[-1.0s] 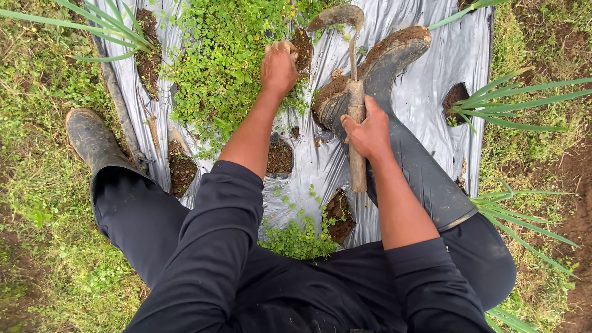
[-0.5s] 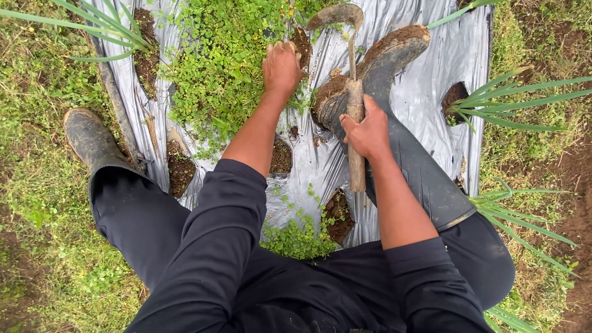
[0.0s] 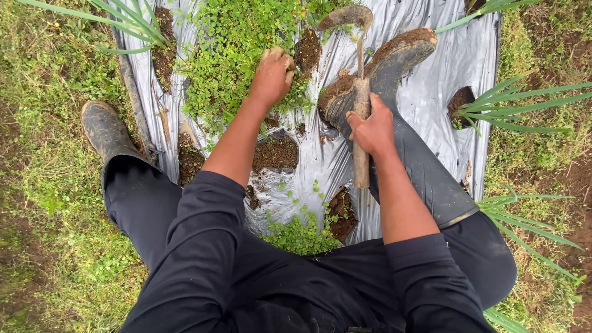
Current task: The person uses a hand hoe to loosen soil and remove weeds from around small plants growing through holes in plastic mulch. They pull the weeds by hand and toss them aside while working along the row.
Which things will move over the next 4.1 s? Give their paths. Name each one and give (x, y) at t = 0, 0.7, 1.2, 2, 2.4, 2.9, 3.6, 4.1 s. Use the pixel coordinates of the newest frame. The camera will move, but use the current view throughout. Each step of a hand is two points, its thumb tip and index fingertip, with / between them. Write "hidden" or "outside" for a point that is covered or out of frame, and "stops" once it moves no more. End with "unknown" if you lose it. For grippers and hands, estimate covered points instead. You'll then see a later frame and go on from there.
curved hand hoe with wooden handle: (362, 86) (364, 88) (365, 93) (319, 133) (270, 156) (266, 155) (238, 187) (197, 234)
clump of small-leaved green weeds: (285, 74) (281, 85) (266, 103) (239, 147) (246, 157) (245, 171) (194, 178) (45, 248)
left hand: (290, 73)/(290, 70) (268, 73)/(273, 71) (252, 96)/(251, 72) (228, 159)/(213, 144) (230, 161)/(217, 148) (223, 174)/(229, 162) (165, 187)/(178, 169) (24, 266)/(31, 256)
right hand: (351, 116)/(361, 96) (351, 118)/(363, 98) (355, 121)/(361, 109) (305, 159)/(312, 152) (258, 184)/(272, 172) (254, 180)/(268, 170) (230, 215)/(239, 201) (204, 267)/(202, 246)

